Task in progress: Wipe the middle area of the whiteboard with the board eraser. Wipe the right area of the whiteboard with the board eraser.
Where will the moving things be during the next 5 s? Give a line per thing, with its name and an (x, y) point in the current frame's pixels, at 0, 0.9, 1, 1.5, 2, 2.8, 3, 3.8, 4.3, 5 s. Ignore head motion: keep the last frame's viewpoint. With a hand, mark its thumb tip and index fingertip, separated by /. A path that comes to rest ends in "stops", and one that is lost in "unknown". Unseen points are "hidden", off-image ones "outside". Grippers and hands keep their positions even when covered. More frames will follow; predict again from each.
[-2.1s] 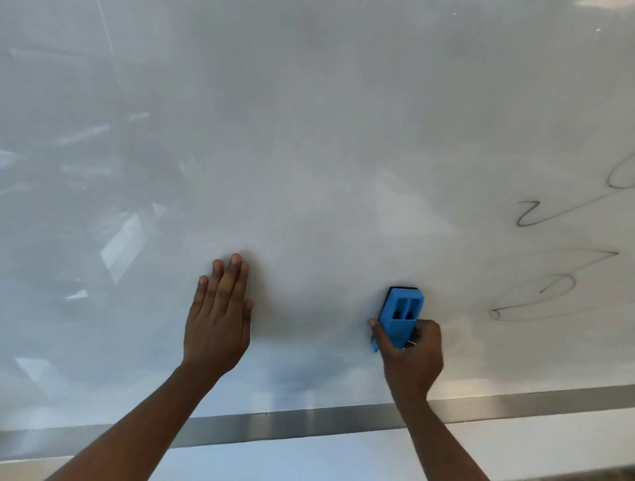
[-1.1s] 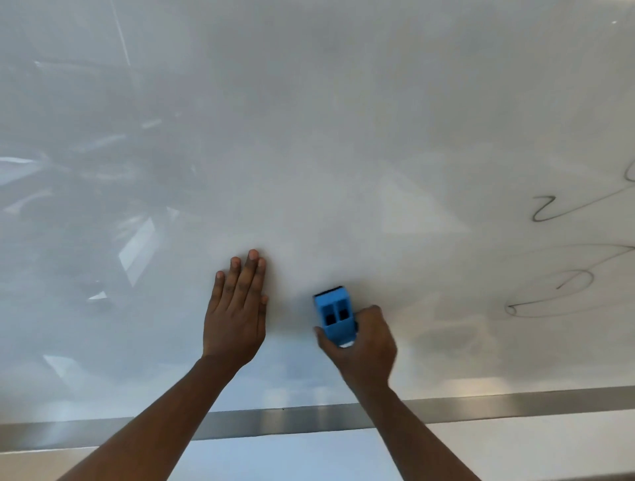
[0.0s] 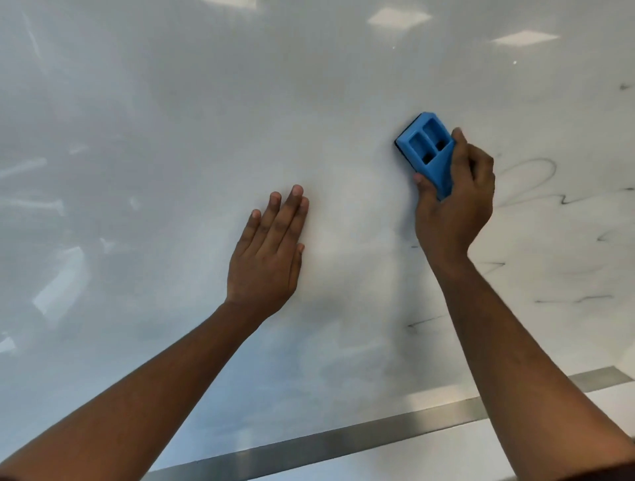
blue board eraser: (433, 156) (542, 73) (546, 65) (448, 220) outside outside (510, 71) (585, 127) outside outside
left hand: (289, 239)/(291, 197) (371, 187)/(375, 141) (374, 191)/(377, 145) (381, 194)/(380, 143) (398, 146)/(398, 82) (425, 143)/(425, 88) (421, 145)/(419, 91) (515, 138)/(524, 86) (546, 133)/(563, 81) (566, 131)/(584, 78)
right hand: (419, 179)/(463, 138) (534, 109)/(585, 53) (531, 109)/(584, 55) (457, 234)/(470, 201) (602, 12)/outside outside (512, 111)/(542, 64) (602, 133)/(625, 98) outside outside

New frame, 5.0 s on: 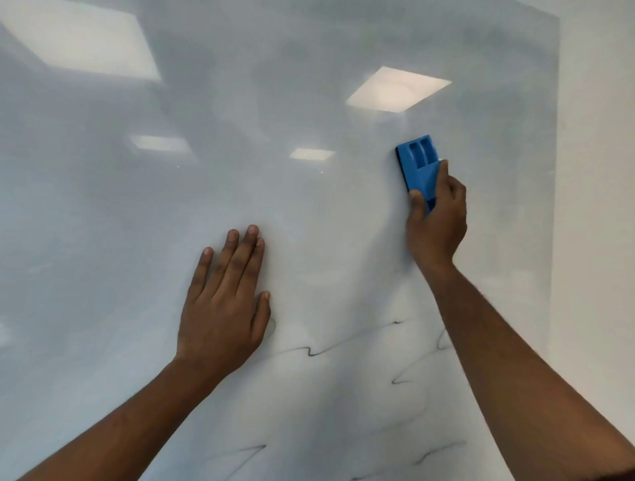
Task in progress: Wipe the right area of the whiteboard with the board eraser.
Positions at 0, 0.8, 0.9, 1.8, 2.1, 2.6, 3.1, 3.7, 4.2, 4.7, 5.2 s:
blue board eraser: (422, 172) (459, 163) (425, 233) (417, 289) (444, 238) (422, 256) (298, 325) (270, 339) (256, 370) (318, 357) (484, 319)
left hand: (260, 288)/(249, 238) (330, 283)/(322, 241) (333, 286)/(324, 244) (333, 305)/(319, 263) (261, 328)/(238, 280) (195, 351)/(177, 297) (152, 370)/(138, 315) (71, 411)/(50, 354) (153, 395)/(136, 342) (255, 377)/(243, 328) (309, 381)/(295, 334)
right hand: (409, 202)/(439, 172) (452, 196)/(476, 166) (434, 250)/(449, 222) (423, 301)/(437, 272) (436, 253)/(464, 232) (413, 276)/(445, 255) (301, 345)/(323, 310) (264, 362)/(295, 327) (271, 384)/(296, 347) (309, 379)/(336, 345) (459, 330)/(491, 320)

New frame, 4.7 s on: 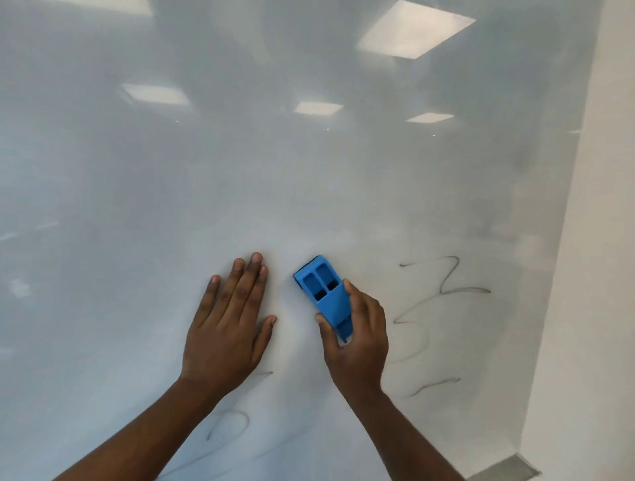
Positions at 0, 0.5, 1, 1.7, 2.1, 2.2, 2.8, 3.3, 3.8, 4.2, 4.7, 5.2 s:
blue board eraser: (326, 294) (492, 265) (501, 276) (479, 295) (439, 286) (430, 286) (403, 272) (326, 342) (325, 370) (480, 339) (392, 376) (429, 393)
left hand: (266, 310)/(253, 263) (318, 316)/(304, 271) (338, 322)/(324, 281) (316, 338)/(309, 295) (232, 348)/(215, 302) (197, 354)/(176, 307) (147, 369)/(130, 318) (116, 387)/(98, 340) (230, 395)/(218, 348) (265, 399)/(252, 351) (300, 405)/(290, 357) (317, 401)/(308, 355)
right hand: (318, 313)/(344, 283) (467, 275)/(500, 266) (488, 285)/(521, 273) (453, 306)/(484, 296) (425, 303)/(459, 283) (413, 298)/(450, 282) (383, 282)/(422, 270) (333, 356)/(358, 327) (322, 388)/(345, 360) (459, 344)/(488, 340) (399, 390)/(420, 367) (419, 411)/(445, 398)

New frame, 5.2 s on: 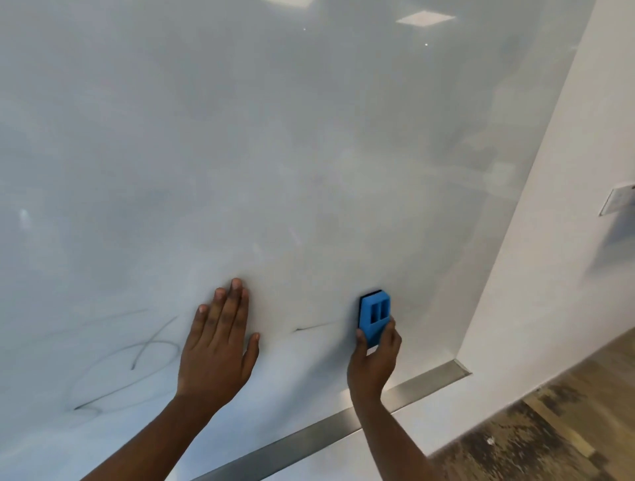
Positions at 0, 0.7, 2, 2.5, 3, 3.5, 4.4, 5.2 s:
blue board eraser: (374, 316) (379, 311) (188, 371) (46, 436) (119, 341) (149, 350) outside outside
left hand: (251, 330)/(237, 285) (150, 355)/(124, 307) outside outside outside outside outside outside
right hand: (362, 333)/(389, 320) (364, 325)/(396, 310) (177, 383)/(214, 363) (60, 452)/(53, 420) (112, 361)/(141, 332) (131, 355)/(172, 334) outside outside

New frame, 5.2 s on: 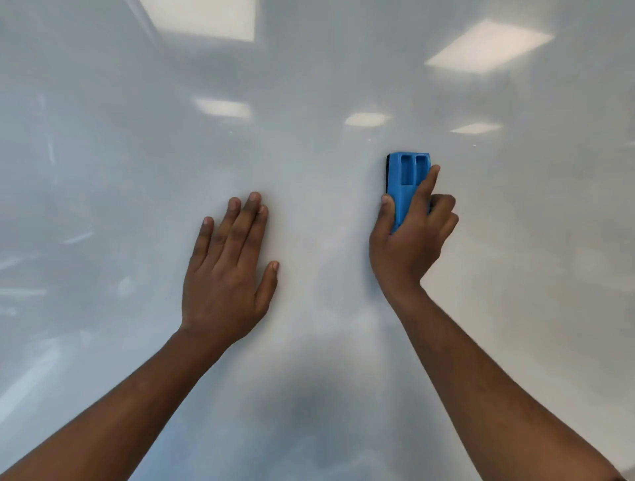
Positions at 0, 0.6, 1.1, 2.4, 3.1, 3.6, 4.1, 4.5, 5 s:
blue board eraser: (407, 189) outside (195, 40) (581, 99) (500, 155) (412, 151) (227, 134) (49, 188) outside
left hand: (266, 256)/(250, 204) (195, 173)/(152, 109) (309, 221)/(283, 173) (482, 200)/(484, 159) (368, 237)/(343, 192) (305, 251)/(283, 200) (179, 265)/(148, 208) (20, 302)/outside outside
right hand: (392, 196)/(439, 171) outside (225, 75)/outside (568, 112)/(596, 84) (486, 178)/(512, 133) (396, 174)/(419, 129) (207, 170)/(219, 116) (56, 238)/(28, 177) outside

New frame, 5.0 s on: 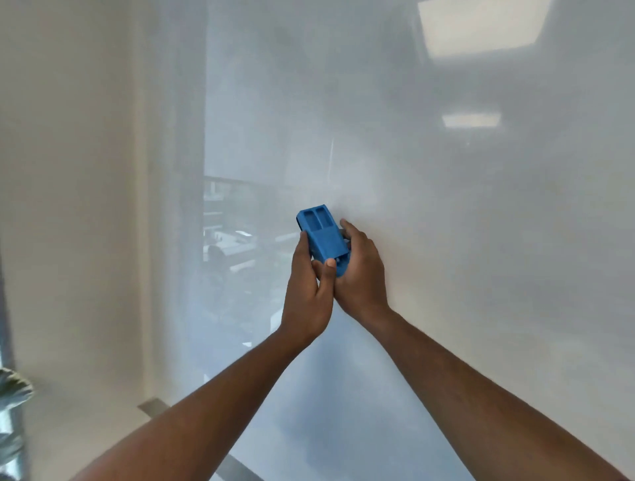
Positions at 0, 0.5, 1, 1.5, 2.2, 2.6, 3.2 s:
blue board eraser: (323, 237) (263, 289) (200, 361) (167, 370) (165, 396) (164, 408) (165, 412)
left hand: (329, 255)/(311, 228) (253, 310)/(244, 283) (193, 362)/(169, 354) (158, 376)/(146, 363) (154, 401)/(149, 390) (158, 406)/(148, 403) (158, 407)/(148, 401)
right hand: (314, 262)/(343, 224) (258, 318)/(269, 284) (208, 380)/(211, 349) (176, 385)/(178, 371) (172, 402)/(166, 401) (166, 411)/(162, 412) (169, 413)/(167, 417)

